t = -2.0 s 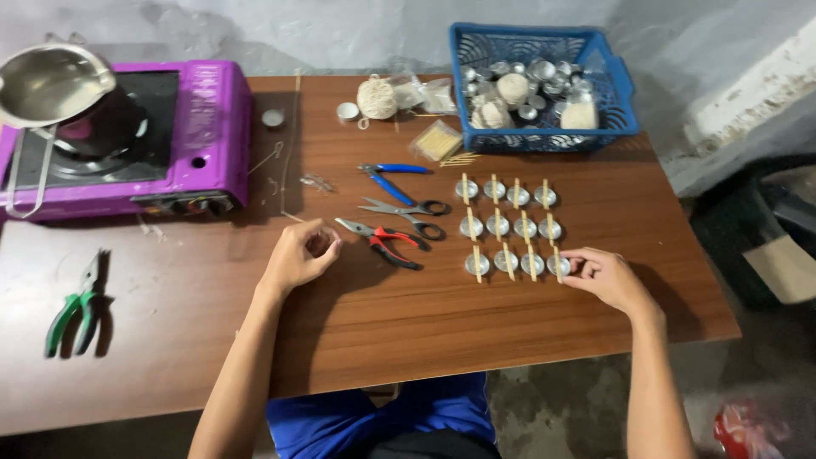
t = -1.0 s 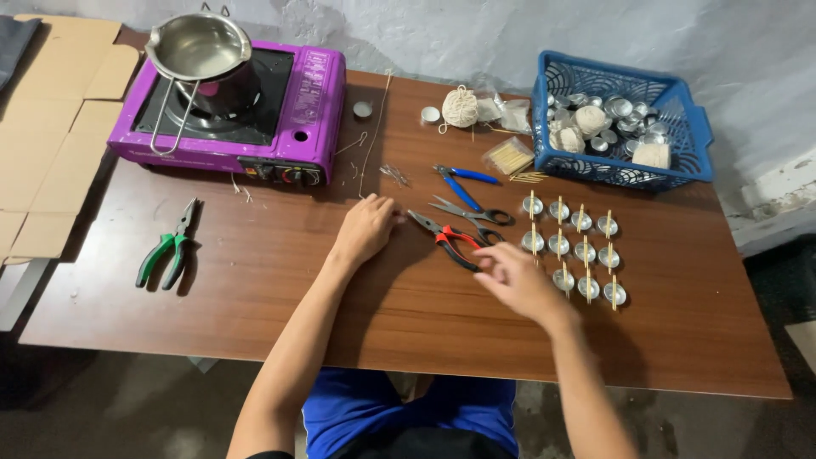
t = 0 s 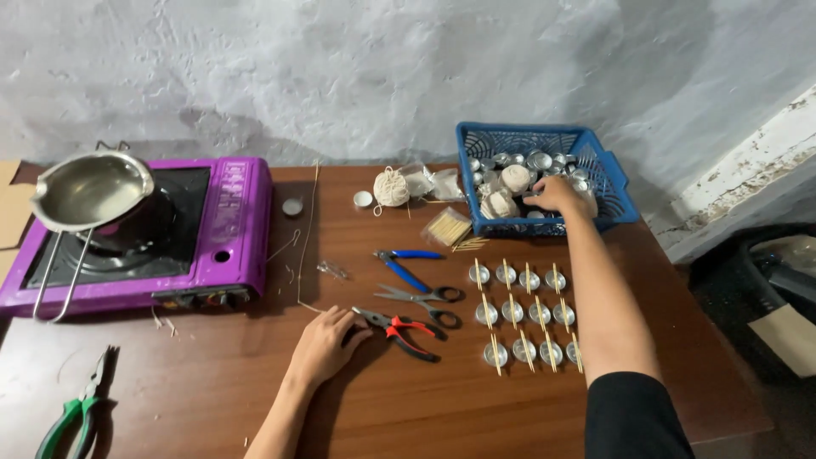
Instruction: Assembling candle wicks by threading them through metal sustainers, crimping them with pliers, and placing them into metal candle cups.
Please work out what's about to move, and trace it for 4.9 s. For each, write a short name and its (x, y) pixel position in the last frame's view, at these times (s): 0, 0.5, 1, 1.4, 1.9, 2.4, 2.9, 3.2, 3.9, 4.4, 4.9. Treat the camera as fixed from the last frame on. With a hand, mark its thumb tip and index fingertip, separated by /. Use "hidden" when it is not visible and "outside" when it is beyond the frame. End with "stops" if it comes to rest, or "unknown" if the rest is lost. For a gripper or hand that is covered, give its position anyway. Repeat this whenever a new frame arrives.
empty metal candle cup: hidden hidden hidden hidden hidden (563, 179) (555, 172) (425, 315) (362, 381) stops
left hand: (369, 329)/(358, 332) (370, 327)/(362, 328) (370, 328)/(360, 328) (369, 328)/(360, 331) (369, 330)/(361, 325) (327, 318)/(329, 300) (312, 312)/(315, 310) (333, 325)/(322, 318) (354, 337)/(346, 329) (320, 287)/(328, 265) (341, 282)/(347, 277)
right hand: (523, 200)/(534, 191) (541, 193)/(536, 189) (533, 205)/(535, 195) (551, 201)/(540, 181) (544, 170)/(539, 169) (560, 183)/(561, 179) (550, 179)/(545, 168) (428, 319)/(420, 314) (359, 404)/(350, 369) (408, 332)/(407, 312) (394, 318)/(396, 293)

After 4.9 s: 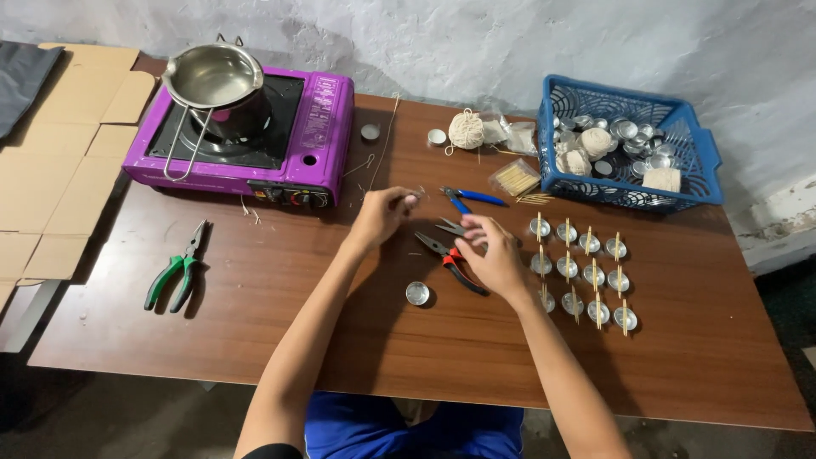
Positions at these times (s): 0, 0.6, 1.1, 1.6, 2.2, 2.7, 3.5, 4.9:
small clear bag of wick sustainers: (414, 196) (434, 220) (438, 224) (434, 226) (430, 221) (443, 228) (437, 238) (419, 213)
left hand: (411, 202)/(418, 198) (430, 217)/(431, 218) (434, 223)/(434, 221) (430, 219)/(429, 215) (432, 221)/(429, 215) (441, 234)/(438, 223) (443, 250)/(443, 236) (425, 220)/(425, 215)
right hand: (458, 242)/(464, 220) (440, 220)/(441, 211) (448, 223)/(451, 221) (457, 223)/(467, 214) (457, 223)/(465, 217) (449, 227)/(446, 220) (473, 212)/(474, 207) (468, 217)/(473, 194)

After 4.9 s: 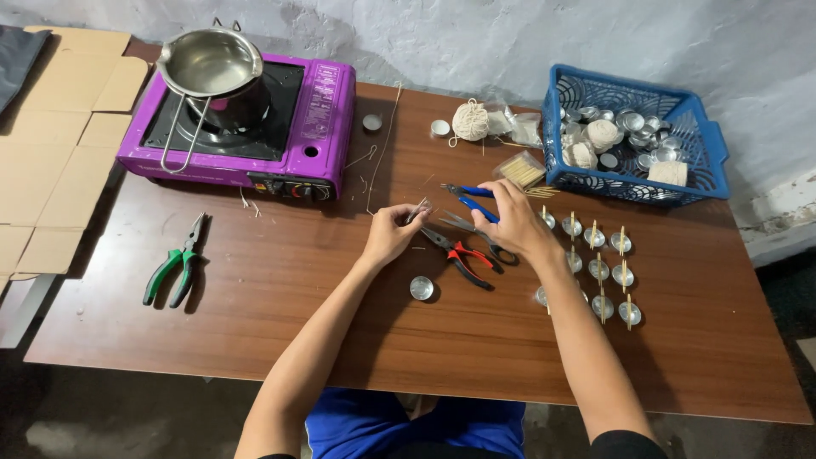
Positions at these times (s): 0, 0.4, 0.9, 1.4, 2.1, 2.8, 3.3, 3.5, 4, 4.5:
blue-handled cutters: (472, 198) (471, 197) (469, 199) (451, 205) (438, 188) (447, 189) stops
left hand: (429, 216)/(429, 210) (431, 216)/(430, 211) (430, 216)/(430, 210) (413, 199)/(411, 187) (376, 178)/(375, 175) (401, 198)/(396, 203) (409, 204)/(405, 207) stops
right hand: (472, 213)/(478, 189) (467, 210)/(477, 192) (465, 208)/(474, 198) (450, 217)/(464, 201) (435, 196)/(448, 192) (443, 200)/(460, 181) (508, 184)/(505, 186) (511, 181)/(507, 180) (511, 183)/(502, 174) (504, 184)/(502, 178)

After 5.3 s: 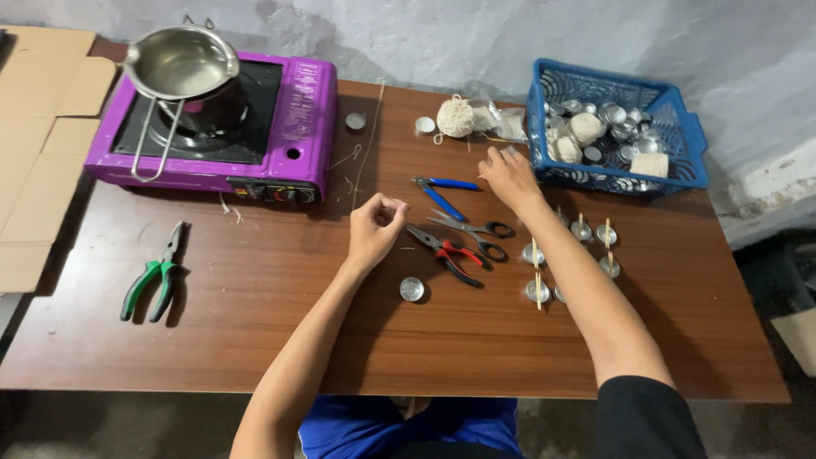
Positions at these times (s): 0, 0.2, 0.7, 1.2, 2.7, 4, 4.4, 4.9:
left hand: (405, 209)/(401, 210) (406, 209)/(404, 211) (410, 210)/(408, 212) (409, 209)/(405, 211) (441, 226)/(441, 220) (446, 231)/(445, 224) (442, 232)/(444, 226) (450, 241)/(448, 233)
right hand: (482, 174)/(487, 172) (473, 177)/(479, 174) (469, 179)/(472, 173) (453, 177)/(455, 174) (446, 232)/(449, 227) (448, 236)/(449, 230) (451, 234)/(452, 223) (454, 232)/(451, 226)

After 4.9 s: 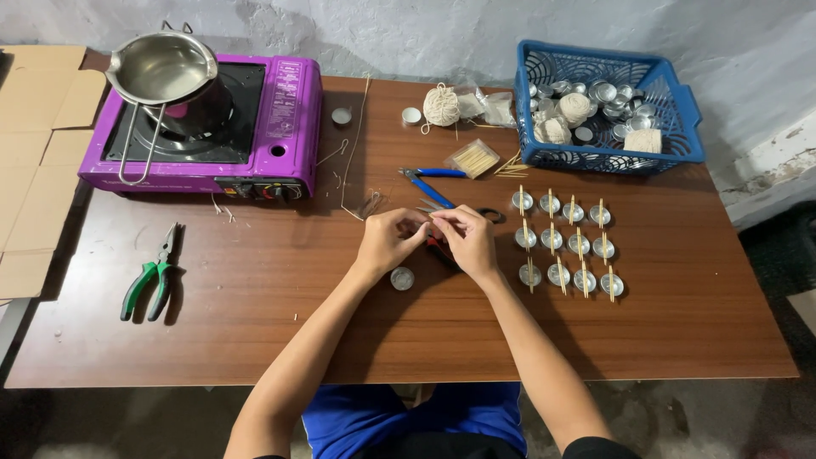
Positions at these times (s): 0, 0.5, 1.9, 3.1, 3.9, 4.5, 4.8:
left hand: (432, 228)/(430, 219) (431, 225)/(425, 208) (429, 231)/(424, 225) (411, 228)/(417, 227) (430, 219)/(428, 224) (419, 228)/(417, 231) (435, 226)/(431, 217)
right hand: (436, 218)/(432, 212) (432, 219)/(430, 215) (434, 217)/(432, 213) (439, 231)/(435, 238) (432, 221)/(430, 223) (437, 219)/(434, 216) (437, 218)/(436, 216)

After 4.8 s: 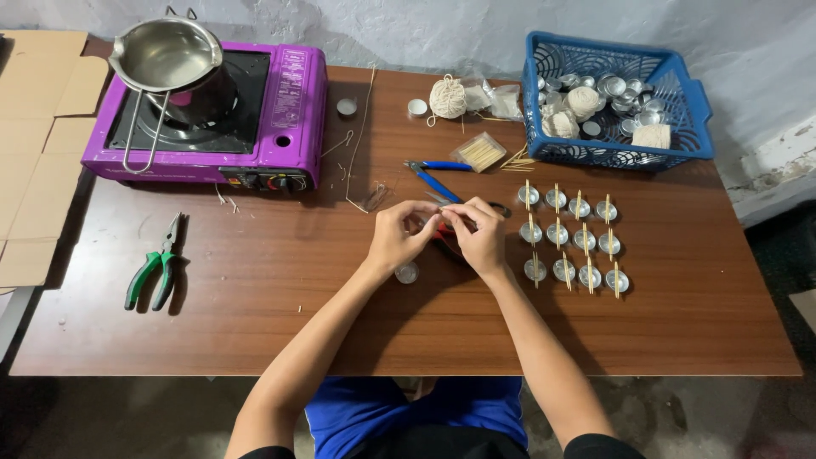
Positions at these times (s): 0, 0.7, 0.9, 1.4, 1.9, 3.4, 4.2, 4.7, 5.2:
short wick piece: (439, 210) (434, 212) (434, 212) (436, 214) (433, 219) (433, 217) (432, 210) (433, 214) (426, 226)
left hand: (442, 219)/(437, 210) (434, 209)/(432, 208) (435, 208)/(436, 210) (432, 210)/(433, 213) (431, 221)/(432, 215) (430, 223)/(425, 201) (431, 220)/(423, 213) (424, 215)/(425, 222) (418, 225)/(417, 209)
right hand: (444, 211)/(443, 209) (439, 215)/(438, 209) (439, 216)/(438, 211) (439, 214)/(438, 211) (438, 221)/(433, 218) (438, 218)/(434, 214) (443, 216)/(438, 209) (441, 217)/(437, 212) (435, 228)/(430, 225)

